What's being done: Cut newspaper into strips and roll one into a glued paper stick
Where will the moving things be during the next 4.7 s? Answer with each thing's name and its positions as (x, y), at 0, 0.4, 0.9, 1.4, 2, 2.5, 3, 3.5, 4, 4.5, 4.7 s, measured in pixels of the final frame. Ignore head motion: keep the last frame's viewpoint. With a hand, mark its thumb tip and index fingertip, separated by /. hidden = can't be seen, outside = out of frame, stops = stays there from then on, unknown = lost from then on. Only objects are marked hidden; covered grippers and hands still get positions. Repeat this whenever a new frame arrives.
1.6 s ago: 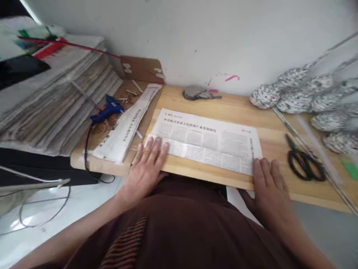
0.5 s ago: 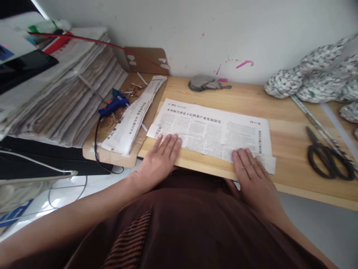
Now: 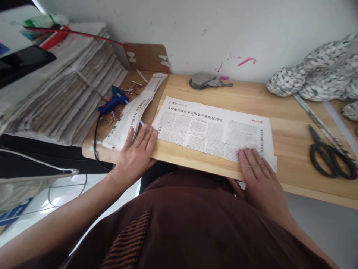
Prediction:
folded newspaper sheet: (213, 132) (208, 130) (207, 130) (207, 130) (204, 130) (208, 131) (211, 131) stops
left hand: (155, 153)/(158, 131) (157, 156)/(165, 135) (164, 157)/(169, 134) (175, 161)/(184, 139) (177, 160)/(188, 140) (172, 164)/(169, 131) (178, 152)/(177, 127) (202, 136)/(202, 119) (207, 132)/(208, 111) (207, 124)/(206, 106) (207, 122)/(207, 106)
right hand: (233, 174)/(243, 151) (243, 177)/(258, 154) (251, 179)/(273, 156) (236, 184)/(273, 152) (187, 174)/(203, 142) (241, 180)/(268, 153) (246, 181)/(267, 158) (246, 152)/(253, 134) (242, 142)/(253, 119) (240, 129)/(248, 120) (246, 124)/(251, 123)

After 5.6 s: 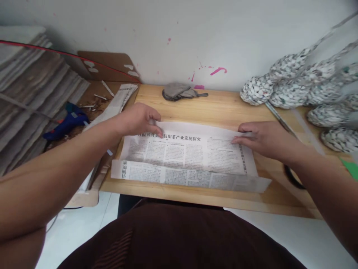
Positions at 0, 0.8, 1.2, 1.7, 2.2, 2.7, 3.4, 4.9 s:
folded newspaper sheet: (186, 155) (188, 159) (188, 159) (189, 160) (192, 161) (191, 159) (184, 153) (187, 139)
left hand: (165, 133)/(153, 129) (136, 140)/(151, 139) (134, 140)/(152, 138) (133, 141)/(151, 138) (145, 161)/(145, 134) (146, 161)/(147, 132) (145, 164)/(159, 146) (184, 181)/(187, 168)
right hand: (231, 137)/(241, 138) (252, 150)/(237, 148) (254, 152)/(238, 146) (253, 150)/(239, 144) (254, 154)/(240, 145) (255, 147)/(243, 139) (220, 193)/(210, 173) (223, 182)/(222, 167)

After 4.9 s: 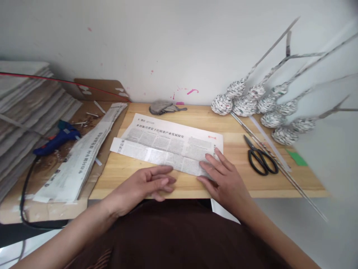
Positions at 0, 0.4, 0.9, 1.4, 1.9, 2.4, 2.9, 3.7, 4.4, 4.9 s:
folded newspaper sheet: (171, 144) (170, 145) (176, 141) (168, 134) (162, 138) (164, 141) (162, 141) (163, 142) stops
black scissors: (260, 157) (260, 157) (260, 157) (260, 157) (260, 157) (260, 157) (260, 157) (259, 163) (241, 199) (226, 188)
left hand: (168, 177)/(172, 169) (169, 168)/(173, 157) (187, 170)/(189, 148) (166, 142)/(158, 126) (185, 164)/(185, 155) (187, 171)/(184, 155) (184, 169)/(178, 150) (183, 169)/(176, 149) (183, 171)/(176, 149) (183, 173)/(176, 150)
right hand: (202, 177)/(200, 165) (201, 178)/(198, 165) (204, 168)/(201, 165) (200, 177)/(195, 166) (195, 182)/(189, 173) (198, 171)/(197, 172) (247, 166)/(247, 167) (257, 169)/(257, 171) (228, 200)/(237, 211) (216, 199)/(230, 201)

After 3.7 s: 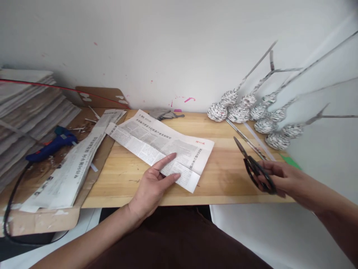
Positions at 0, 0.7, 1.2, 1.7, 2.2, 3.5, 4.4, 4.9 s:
black scissors: (255, 167) (239, 203) (223, 191) (222, 190) (222, 191) (219, 190) (214, 185) (208, 183)
right hand: (253, 173)/(253, 176) (226, 205)/(236, 216) (214, 203)/(228, 206) (213, 204)/(230, 204) (213, 204)/(231, 204) (214, 206)/(229, 205) (209, 202)/(226, 200) (198, 197)/(214, 199)

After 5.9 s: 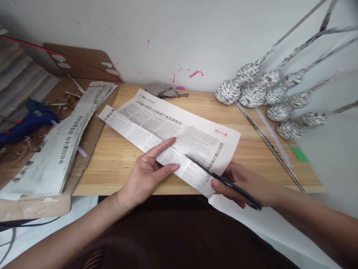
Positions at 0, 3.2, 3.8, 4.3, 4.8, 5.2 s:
folded newspaper sheet: (170, 139) (180, 142) (168, 137) (168, 137) (155, 128) (144, 121)
black scissors: (220, 179) (215, 177) (240, 186) (221, 172) (220, 176) (216, 171)
left hand: (178, 167)/(172, 140) (167, 157)/(162, 135) (163, 156)/(155, 133) (167, 160)/(160, 134) unknown
right hand: (208, 190)/(219, 192) (205, 189)/(199, 175) (221, 191)/(235, 200) (214, 183)/(225, 188) (208, 185)/(223, 194) (205, 184)/(222, 184)

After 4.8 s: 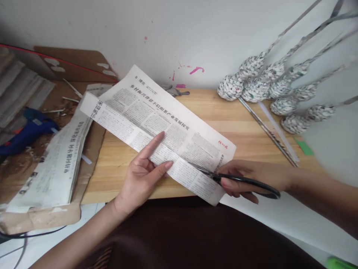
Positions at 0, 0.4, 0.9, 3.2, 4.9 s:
folded newspaper sheet: (160, 131) (148, 125) (167, 142) (166, 143) hidden
black scissors: (229, 177) (226, 172) (226, 177) (224, 181) (224, 183)
right hand: (219, 188)/(233, 195) (216, 187)/(232, 185) (220, 191)/(229, 192) (213, 199)/(219, 195) (212, 198)/(215, 193)

